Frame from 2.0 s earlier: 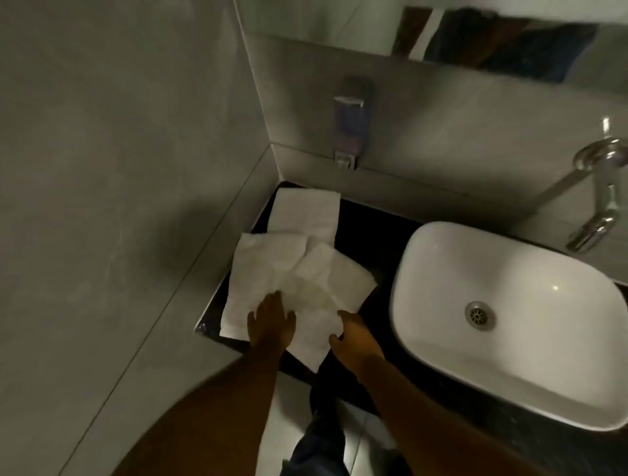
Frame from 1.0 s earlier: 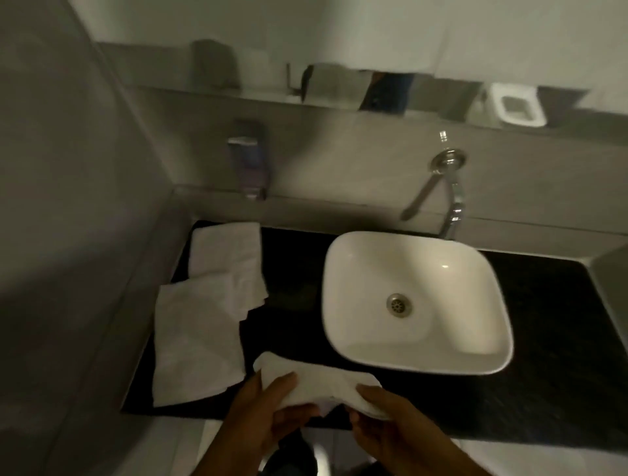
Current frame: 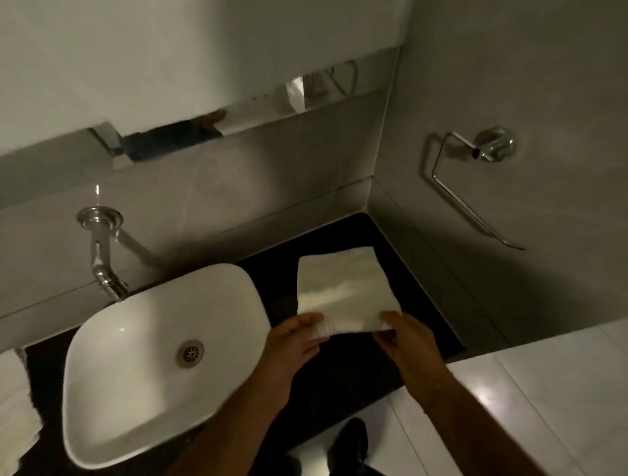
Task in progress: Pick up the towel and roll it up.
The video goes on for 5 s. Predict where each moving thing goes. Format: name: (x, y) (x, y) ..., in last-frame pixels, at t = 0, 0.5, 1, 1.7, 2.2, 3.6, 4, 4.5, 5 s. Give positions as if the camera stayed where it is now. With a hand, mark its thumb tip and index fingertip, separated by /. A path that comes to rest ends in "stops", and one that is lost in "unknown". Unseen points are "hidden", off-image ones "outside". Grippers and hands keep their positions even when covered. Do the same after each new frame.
white hand towel: (345, 292) (349, 339) (345, 333) (323, 321) (323, 318) (337, 320) (341, 327) (342, 315) (342, 311)
left hand: (317, 324)/(323, 317) (343, 401)/(337, 389) (332, 392)/(338, 375) (324, 375)/(329, 372) (330, 378)/(326, 371) (332, 352)/(326, 348) (337, 363)/(327, 346) (337, 336)/(328, 327) (342, 333)/(328, 297)
right hand: (380, 315)/(380, 308) (381, 382)/(398, 379) (388, 377)/(393, 381) (368, 364)/(356, 347) (368, 353)/(361, 348) (357, 368)/(353, 345) (352, 349)/(347, 338) (355, 331)/(347, 315) (349, 311)/(349, 307)

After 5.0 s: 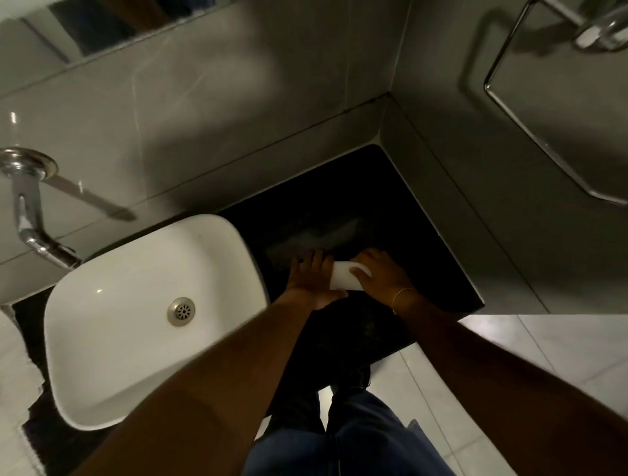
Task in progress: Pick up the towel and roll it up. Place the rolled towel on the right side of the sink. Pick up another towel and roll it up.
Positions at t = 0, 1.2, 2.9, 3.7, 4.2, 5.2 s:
white hand towel: (344, 276) (373, 243) (384, 167) stops
white hand towel: (14, 453) (14, 453) (14, 453) (14, 453) (20, 445) outside
left hand: (345, 293)/(329, 253) (307, 393)/(313, 350) unknown
right hand: (353, 270)/(354, 264) (376, 269)/(389, 253) unknown

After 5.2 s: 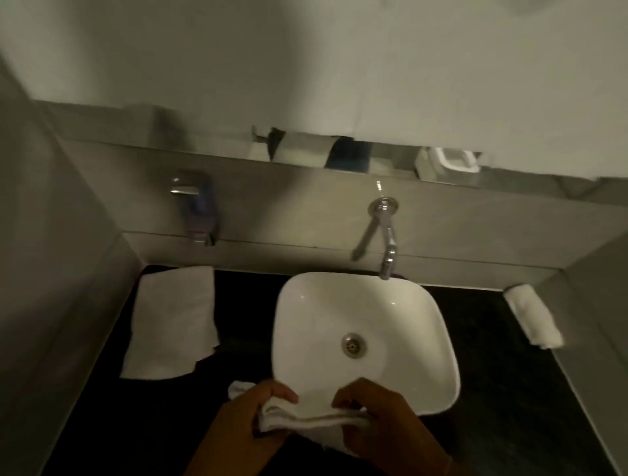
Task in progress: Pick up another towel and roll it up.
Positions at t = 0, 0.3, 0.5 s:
white hand towel: (312, 422) (462, 439) (540, 428)
left hand: (295, 427)/(300, 397) (467, 422)/(457, 415) (553, 383)/(537, 375)
right hand: (336, 430)/(335, 409) (496, 438)/(492, 419) (585, 403)/(589, 390)

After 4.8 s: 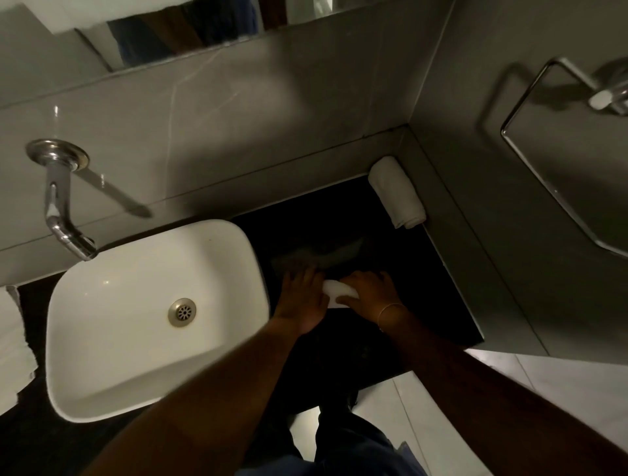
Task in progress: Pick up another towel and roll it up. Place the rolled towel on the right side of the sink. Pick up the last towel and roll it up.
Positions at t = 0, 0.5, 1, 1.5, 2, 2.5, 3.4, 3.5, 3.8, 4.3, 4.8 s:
white hand towel: (336, 293) (331, 295) (328, 282) (376, 201) (374, 199) (372, 195) (372, 195) (372, 195) hidden hidden hidden
white hand towel: (14, 348) (14, 348) (14, 348) (14, 348) (14, 348) (14, 348) outside outside outside outside outside
left hand: (325, 294)/(323, 271) (337, 328)/(329, 275) (320, 337)/(327, 288) (305, 435)/(314, 412) (280, 411)/(296, 358) (115, 378)/(107, 367) outside outside (13, 442)/(31, 436) outside/(27, 467) (5, 471)/(16, 449)
right hand: (337, 298)/(340, 281) (335, 297)/(341, 280) (341, 320)/(347, 296) (377, 215)/(404, 224) (372, 215)/(400, 219) (301, 257)/(326, 253) (40, 400)/(33, 386) (36, 401)/(29, 390) (10, 441)/outside (48, 453)/(55, 454) (46, 441)/(67, 428)

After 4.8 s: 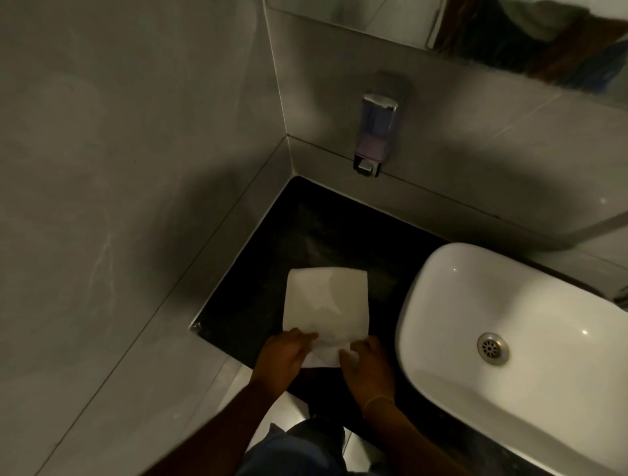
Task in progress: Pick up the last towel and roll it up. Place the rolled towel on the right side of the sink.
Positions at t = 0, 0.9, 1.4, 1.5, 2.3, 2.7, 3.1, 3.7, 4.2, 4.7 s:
white hand towel: (327, 316) (325, 307) (325, 307) (327, 306) (323, 309) (324, 295) (319, 287) (323, 278) (315, 346) (514, 431)
left hand: (308, 349)/(316, 336) (312, 343)/(313, 336) (301, 367)/(303, 339) (302, 360)/(306, 339) (311, 347)/(311, 322) (304, 309)/(305, 298) (316, 317)/(319, 283) (326, 301)/(323, 268) (310, 348)/(310, 335) (468, 410)/(499, 391)
right hand: (342, 354)/(349, 353) (347, 353)/(341, 347) (339, 361)/(337, 348) (342, 359)/(340, 350) (337, 350)/(337, 327) (337, 330)/(333, 303) (332, 300)/(331, 273) (321, 293)/(331, 260) (319, 364)/(322, 335) (527, 458)/(531, 419)

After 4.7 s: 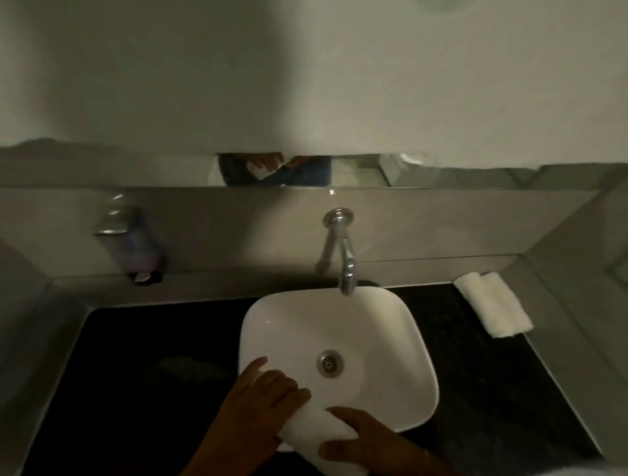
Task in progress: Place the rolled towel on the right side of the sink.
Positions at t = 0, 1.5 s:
white hand towel: (314, 432) (476, 303)
left hand: (284, 442)/(300, 406) (462, 388)/(471, 358)
right hand: (317, 448)/(315, 414) (489, 313)/(490, 333)

